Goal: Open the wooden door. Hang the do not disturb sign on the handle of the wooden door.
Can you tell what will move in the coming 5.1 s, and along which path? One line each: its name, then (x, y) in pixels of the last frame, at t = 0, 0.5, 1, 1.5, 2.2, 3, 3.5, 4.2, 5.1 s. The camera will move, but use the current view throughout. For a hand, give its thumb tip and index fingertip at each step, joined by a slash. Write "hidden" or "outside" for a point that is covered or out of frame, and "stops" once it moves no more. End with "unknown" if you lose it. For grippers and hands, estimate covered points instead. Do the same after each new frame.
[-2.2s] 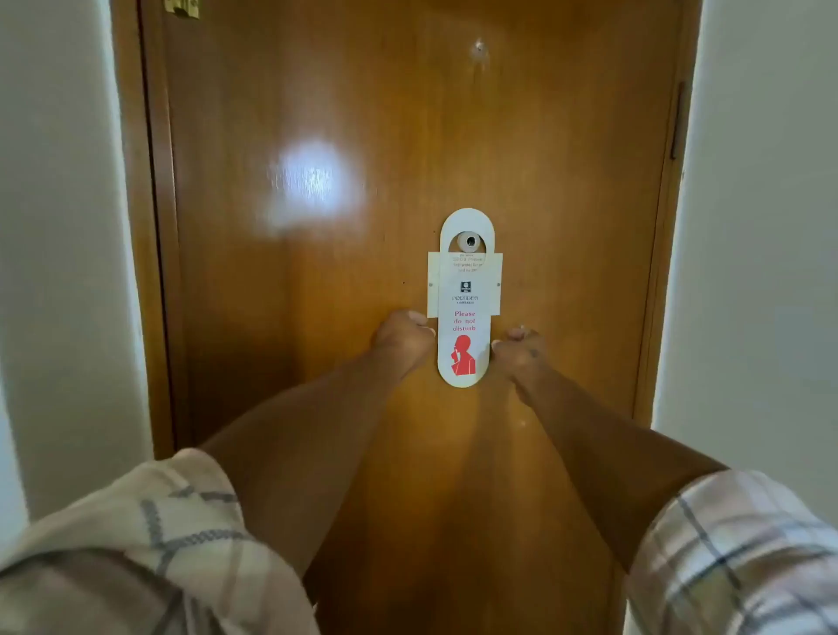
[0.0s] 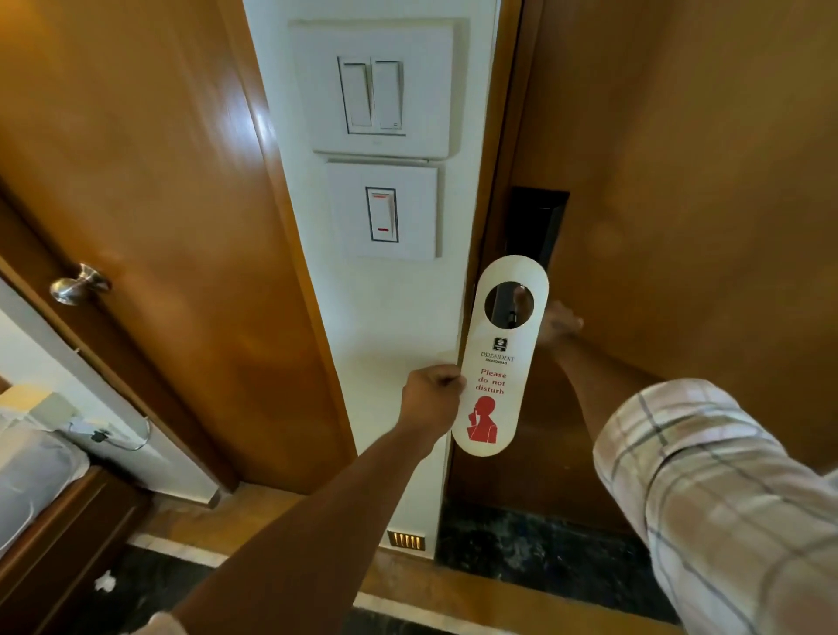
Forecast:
white do not disturb sign: (498, 356) (485, 431) outside outside outside outside outside outside hidden
wooden door with lever handle: (668, 249) (767, 322) outside outside outside outside outside outside hidden
left hand: (459, 381)/(473, 377) (445, 470)/(453, 468) outside outside outside outside outside outside unknown
right hand: (527, 317)/(530, 328) (572, 383)/(553, 434) outside unknown

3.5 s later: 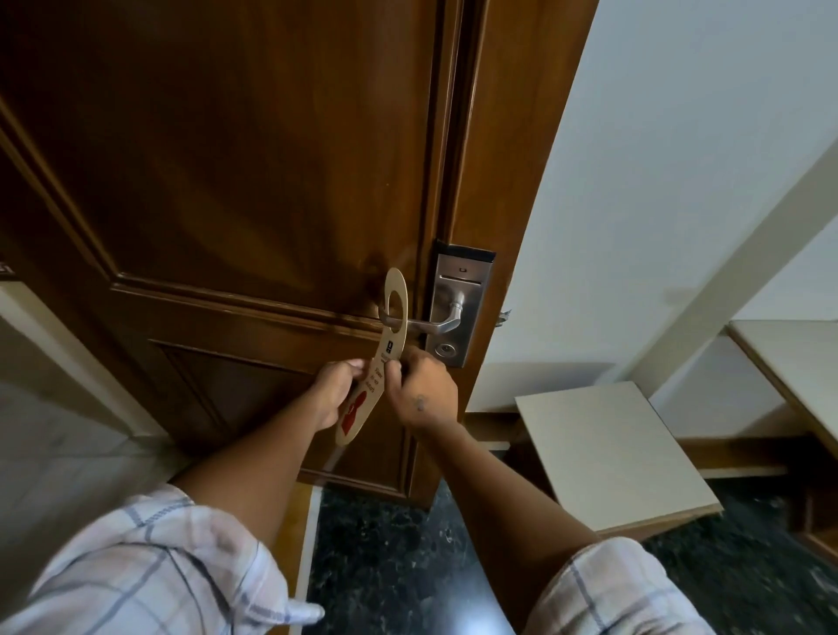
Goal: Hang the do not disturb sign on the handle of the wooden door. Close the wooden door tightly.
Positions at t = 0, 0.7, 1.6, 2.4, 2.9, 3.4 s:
white do not disturb sign: (380, 359) (451, 361) (465, 358) hidden hidden hidden
wooden door with lever handle: (301, 229) (301, 229) (313, 197) outside outside outside
left hand: (359, 368)/(383, 371) (425, 372)/(429, 369) (408, 291)/(400, 256) unknown
right hand: (391, 356)/(390, 364) (473, 363)/(474, 366) (527, 247)/(505, 272) outside outside outside

